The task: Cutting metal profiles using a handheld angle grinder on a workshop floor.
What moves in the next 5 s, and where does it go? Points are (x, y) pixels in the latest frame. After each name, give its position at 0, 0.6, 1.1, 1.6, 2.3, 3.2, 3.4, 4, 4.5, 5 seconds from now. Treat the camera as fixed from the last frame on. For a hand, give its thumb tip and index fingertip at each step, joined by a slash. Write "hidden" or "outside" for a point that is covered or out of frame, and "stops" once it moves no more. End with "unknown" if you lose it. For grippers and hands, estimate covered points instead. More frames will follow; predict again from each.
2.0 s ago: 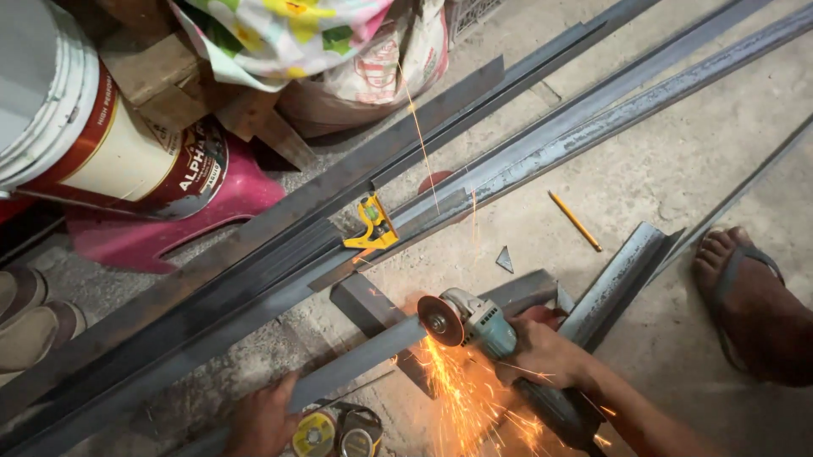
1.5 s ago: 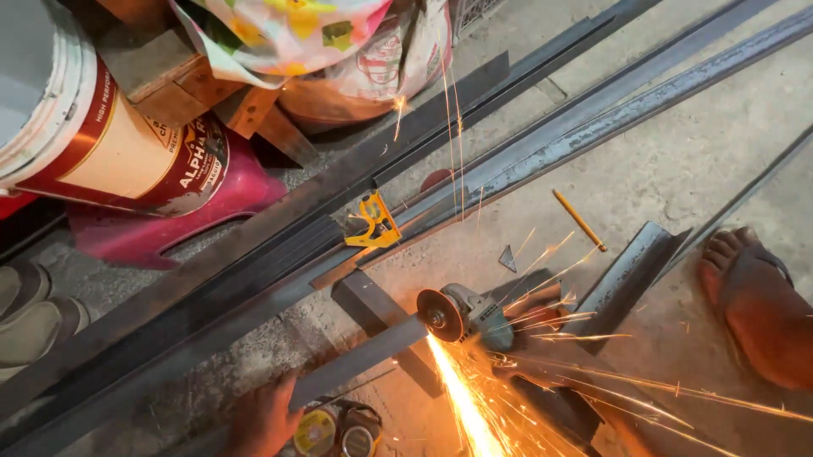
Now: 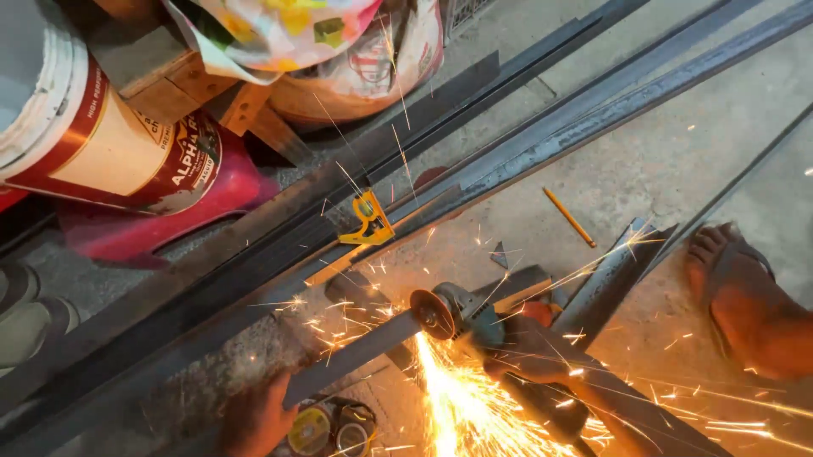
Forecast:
teal and silver angle grinder: (481, 324) (479, 328) (475, 337) (506, 334) (536, 328) (500, 316) (484, 302) (467, 299) (459, 296) (459, 296)
dark steel angle bar with mitred end: (328, 368) (327, 370) (323, 369) (322, 359) (309, 349) (305, 353) (307, 351) (306, 354) (302, 355) (300, 356)
left hand: (295, 408)/(291, 375) (299, 411)/(290, 372) (290, 409)/(288, 370) (306, 400)/(292, 358) (291, 367)/(299, 341) (284, 386)/(296, 341) (287, 381)/(296, 344) (292, 382)/(297, 343) (290, 378)/(297, 341) (288, 384)/(294, 343)
right hand: (496, 372)/(497, 356) (495, 380)/(483, 349) (493, 392)/(495, 369) (515, 385)/(509, 350) (538, 380)/(532, 328) (519, 367)/(513, 330) (508, 350)/(488, 314) (499, 340)/(481, 307) (500, 338)/(477, 304) (489, 336)/(469, 291)

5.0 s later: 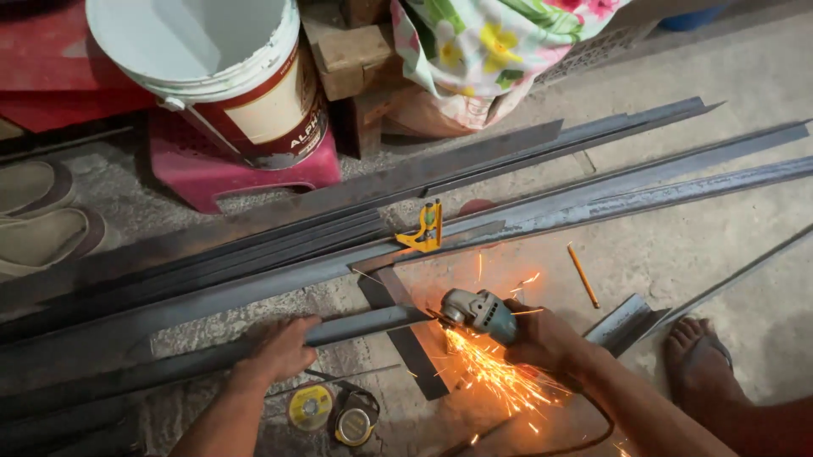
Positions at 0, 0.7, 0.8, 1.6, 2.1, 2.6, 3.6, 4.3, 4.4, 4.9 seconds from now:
teal and silver angle grinder: (489, 316) (492, 320) (494, 321) (490, 319) (546, 346) (528, 350) (496, 352) (494, 348) (495, 347) (511, 354)
dark steel angle bar with mitred end: (324, 333) (323, 331) (324, 331) (323, 331) (326, 349) (278, 331) (280, 308) (279, 317) (280, 314) (296, 328)
left hand: (309, 355)/(319, 318) (309, 353)/(319, 316) (308, 353)/(319, 317) (305, 356)/(319, 317) (312, 374)/(309, 336) (258, 374)/(247, 316) (280, 339)/(259, 320) (282, 343)/(258, 322) (283, 343)/(259, 324) (287, 362)/(279, 320)
right hand: (512, 357)/(498, 314) (519, 360)/(500, 323) (514, 357)/(501, 332) (511, 364)/(502, 325) (543, 382)/(527, 360) (526, 393)/(544, 339) (476, 401)/(516, 328) (477, 401)/(512, 330) (477, 404)/(514, 331) (490, 408)/(526, 339)

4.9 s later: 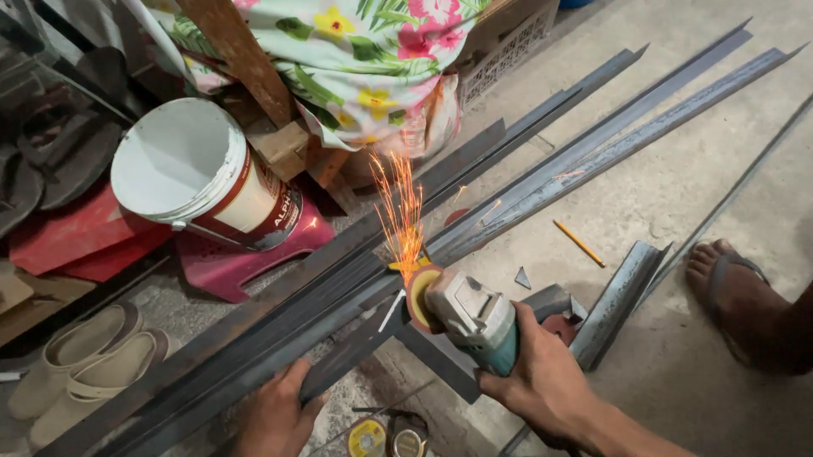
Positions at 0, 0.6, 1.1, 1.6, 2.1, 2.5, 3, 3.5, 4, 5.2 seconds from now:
teal and silver angle grinder: (488, 328) (486, 334) (490, 333) (485, 329) (490, 333) (496, 338) (490, 336) (492, 339) (499, 335) (478, 343)
left hand: (323, 400)/(309, 368) (327, 394)/(311, 381) (326, 392)/(311, 371) (326, 395)/(313, 382) (326, 398)/(314, 379) (326, 398)/(314, 379) (326, 402)/(313, 390) (320, 394)/(309, 375) (318, 397)/(307, 371) (321, 393)/(305, 384)
right hand: (481, 378)/(500, 311) (485, 383)/(501, 309) (486, 382)/(503, 306) (486, 379)/(498, 302) (488, 383)/(503, 307) (495, 386)/(508, 311) (489, 384)/(503, 309) (491, 389)/(505, 315) (488, 379)/(513, 320) (468, 389)/(487, 320)

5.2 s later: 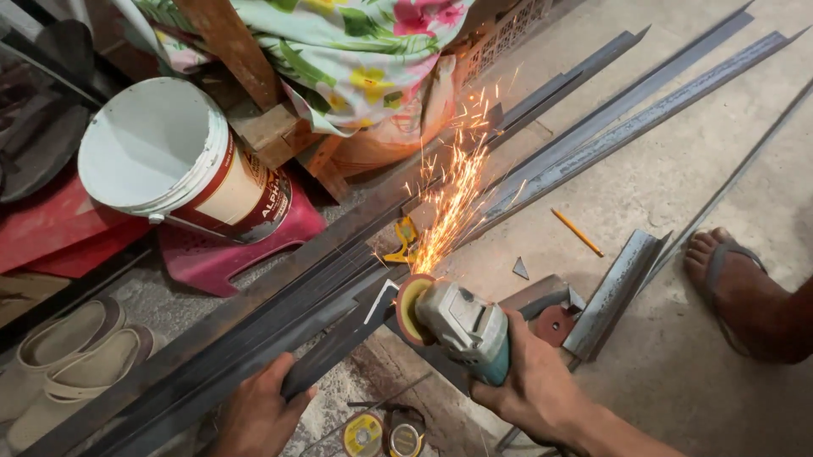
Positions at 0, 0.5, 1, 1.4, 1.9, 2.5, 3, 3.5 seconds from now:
teal and silver angle grinder: (478, 336) (480, 334) (480, 336) (492, 327) (478, 331) (485, 330) stops
dark steel angle bar with mitred end: (314, 362) (314, 363) (315, 365) (314, 360) (315, 367) (318, 372) stops
left hand: (314, 389)/(297, 380) (316, 389)/(302, 365) (315, 392)/(302, 382) (312, 389)/(299, 375) (312, 397)/(295, 387) (317, 402)/(296, 396) stops
right hand: (468, 384)/(486, 313) (475, 383)/(490, 314) (470, 381)/(492, 318) (484, 378)/(501, 315) (480, 385)/(493, 315) (483, 383)/(495, 313) stops

